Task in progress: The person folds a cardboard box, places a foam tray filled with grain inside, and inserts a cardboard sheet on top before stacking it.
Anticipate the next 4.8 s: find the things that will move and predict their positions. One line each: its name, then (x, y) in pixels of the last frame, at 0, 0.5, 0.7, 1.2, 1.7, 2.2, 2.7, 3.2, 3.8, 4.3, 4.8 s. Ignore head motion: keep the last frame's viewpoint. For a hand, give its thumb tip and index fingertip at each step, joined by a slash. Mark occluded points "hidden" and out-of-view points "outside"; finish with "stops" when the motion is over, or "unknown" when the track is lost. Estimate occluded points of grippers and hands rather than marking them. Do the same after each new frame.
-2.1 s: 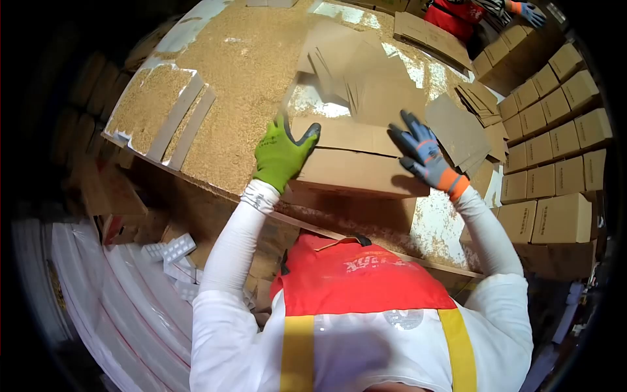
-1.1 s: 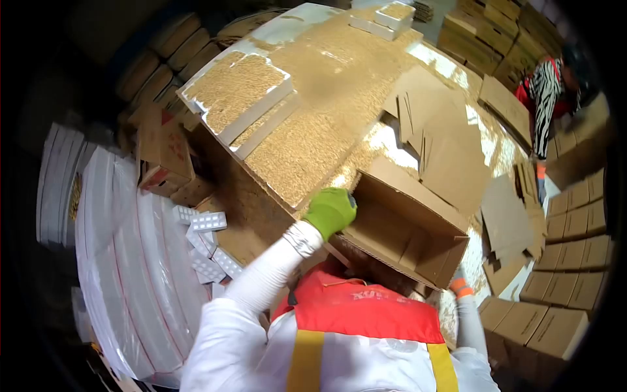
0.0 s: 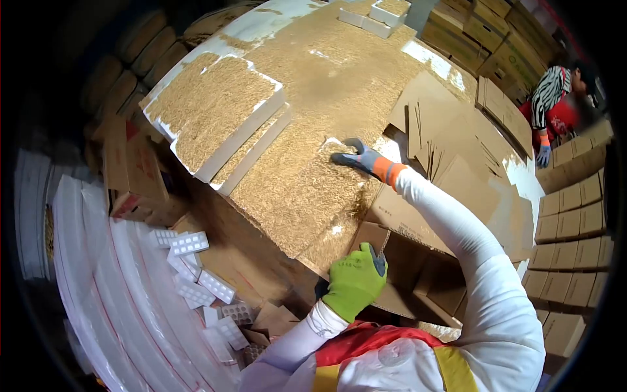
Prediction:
brown cardboard box: (411, 274) (423, 276) (419, 285) (405, 297) (422, 271) (427, 268) (412, 259) (412, 259) (424, 255) (422, 270) (417, 259)
foam tray filled with grain: (312, 201) (414, 176) (461, 236) (455, 273) (418, 268) (413, 267) (418, 260) (418, 260) (418, 260) hidden hidden
foam tray filled with grain: hidden hidden hidden (363, 123) (363, 123) (363, 123) (361, 118) (364, 110) (496, 221) (436, 276) (410, 266)
left hand: (381, 256)/(368, 258) (383, 256)/(368, 247) (380, 250)/(371, 243) (380, 244)/(377, 239) (379, 255)/(381, 246) (375, 240)/(368, 229) (365, 137)/(335, 147) (358, 147)/(353, 142) (397, 232)/(395, 201) (383, 238)/(387, 211) (395, 230)/(394, 211)
right hand: (337, 156)/(347, 147) (483, 174)/(475, 152) (515, 257)/(524, 235) (498, 302)/(509, 283) (458, 277)/(466, 275) (441, 284)/(444, 280) (366, 131)/(371, 137) (373, 133)/(381, 131) (528, 246)/(521, 208) (471, 281)/(462, 251) (438, 275)/(439, 255)

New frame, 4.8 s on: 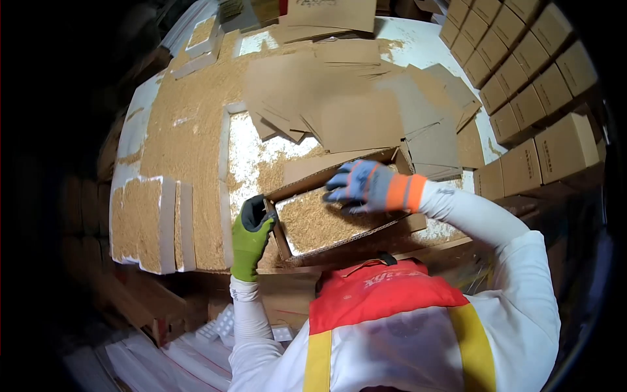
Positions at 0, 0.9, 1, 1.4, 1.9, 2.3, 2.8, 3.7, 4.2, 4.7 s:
brown cardboard box: (338, 208) (351, 217) (351, 217) (351, 217) (351, 217) (351, 217) (351, 217) (333, 222) hidden hidden
cardboard sheet: (361, 120) (360, 115) (361, 116) (349, 114) (332, 166) (355, 206) (350, 220) (323, 224) stops
left hand: (270, 213)/(264, 199) (324, 117)/(326, 101) (327, 116)/(331, 101) (308, 111)/(307, 98) (282, 182)/(283, 170) (313, 235)/(322, 220) (323, 257)/(331, 248) (274, 231)/(264, 221) unknown
right hand: (346, 213)/(326, 200) (452, 169)/(451, 156) (428, 143)/(432, 124) (375, 99)/(373, 87) (383, 146)/(372, 137) (407, 200)/(400, 190) (392, 229)/(379, 225) (399, 192)/(394, 184) unknown

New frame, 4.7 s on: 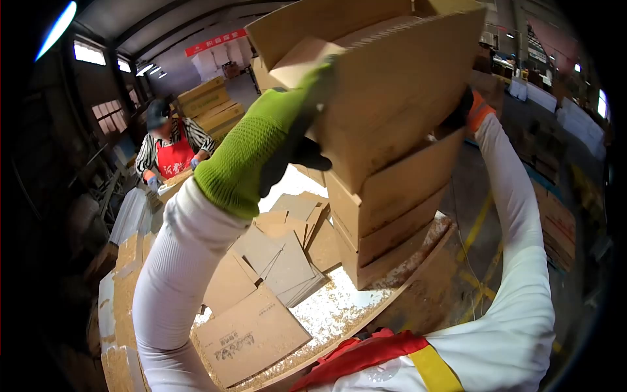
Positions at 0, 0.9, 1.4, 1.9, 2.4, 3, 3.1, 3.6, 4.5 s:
brown cardboard box: (377, 88) (417, 101) (370, 109) (369, 112) (365, 117) (450, 109) (460, 109) (413, 85) (125, 247)
stack of cardboard boxes: (387, 211) (387, 211) (387, 211) (387, 211) (387, 211) (390, 233) (402, 228) (388, 171) (391, 173)
left hand: (337, 113)/(334, 83) (360, 85)/(336, 83) (306, 125)/(320, 140) (285, 149)/(304, 140) (301, 154)/(306, 147) (373, 278)/(359, 257) (379, 267)/(372, 251) (376, 197)/(371, 209) (321, 285)/(323, 283)
right hand: (447, 63)/(435, 63) (459, 85)/(447, 84) (450, 74)/(436, 73) (440, 89)/(425, 90) (449, 121)/(437, 113) (488, 154)/(481, 152) (488, 146)/(481, 146) (450, 107)/(442, 109) (432, 174)/(440, 175)

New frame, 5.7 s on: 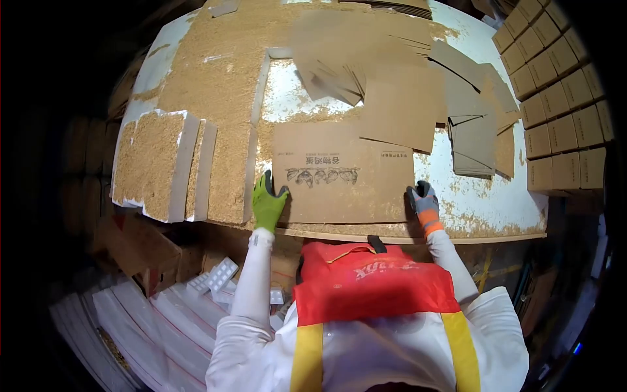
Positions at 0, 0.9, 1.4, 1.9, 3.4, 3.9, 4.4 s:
brown cardboard box: (343, 173) (351, 172) (331, 151) (345, 179) (334, 170) (332, 168) (343, 165)
left hand: (288, 189)/(269, 173) (313, 161)/(295, 155) (269, 132)/(272, 120) (333, 179)/(323, 131) (291, 164)/(290, 157) (291, 165)/(290, 158) (281, 174)/(286, 162)
right hand: (408, 188)/(419, 182) (403, 158)/(430, 149) (407, 123)/(438, 99) (353, 167)/(352, 132) (416, 227)/(418, 217) (386, 222)/(392, 207) (378, 192)/(376, 153)

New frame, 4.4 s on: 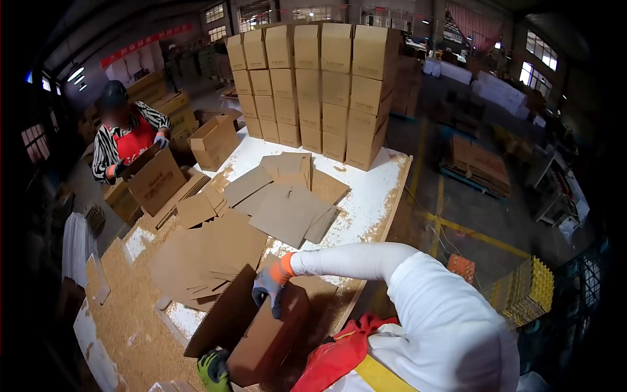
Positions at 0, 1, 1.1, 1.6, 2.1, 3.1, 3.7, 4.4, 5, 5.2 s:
brown cardboard box: (250, 328) (241, 323) (235, 316) (295, 316) (272, 346) (253, 362) (275, 324) (283, 328) stops
foam tray filled with grain: outside outside outside outside outside (271, 323) (271, 329) (260, 350) hidden hidden
foam tray filled with grain: outside outside outside outside outside outside outside outside (276, 320) (272, 333)
left hand: (228, 362)/(224, 356) (244, 373)/(206, 370) (262, 373)/(206, 372) (250, 366)/(243, 368) (247, 364)/(241, 366) (237, 364)/(227, 359) (246, 361)/(228, 359) outside (256, 376)/(225, 365) (256, 372)/(227, 363)
right hand: (280, 317)/(259, 303) (267, 269)/(291, 296) (274, 272)/(282, 292) (304, 266)/(296, 259) (153, 391)/(157, 384) (297, 281)/(288, 262) (289, 293)/(290, 272) (161, 386)/(163, 374) (298, 263)/(302, 255) (294, 296)/(299, 281)

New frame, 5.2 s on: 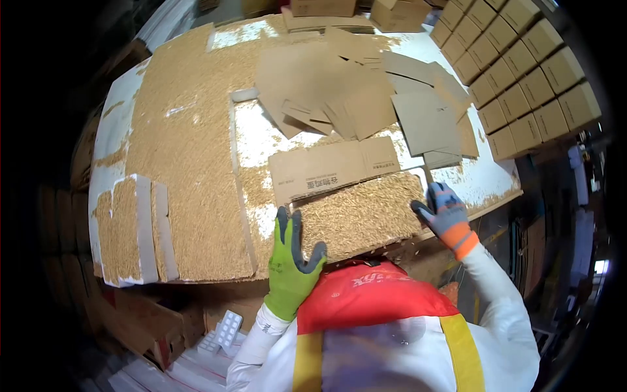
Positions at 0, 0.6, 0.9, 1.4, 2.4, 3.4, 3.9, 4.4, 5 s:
brown cardboard box: (358, 220) (358, 220) (358, 220) (358, 220) (358, 220) (354, 221) (451, 199) (468, 184) (468, 184)
cardboard sheet: (424, 122) (424, 122) (422, 117) (371, 221) (361, 198) (490, 175) stops
flat printed cardboard box: (333, 169) (333, 169) (333, 169) (333, 169) (333, 169) (333, 169) (333, 169) (333, 169) (327, 196)
left hand: (319, 246)/(299, 214) (309, 232)/(300, 206) (321, 209)/(316, 179) (297, 199)/(295, 176) (325, 217)/(337, 206) (310, 229)/(293, 209) (432, 199)/(401, 179) (346, 209)/(324, 192) (303, 246)/(287, 229)
right hand: (417, 203)/(431, 195) (422, 137)/(434, 123) (412, 138)/(429, 122) (459, 192)/(445, 175) (408, 192)/(406, 185) (442, 168)/(438, 156) (491, 198)/(485, 191) (433, 238)/(434, 236) (398, 202)/(407, 184)

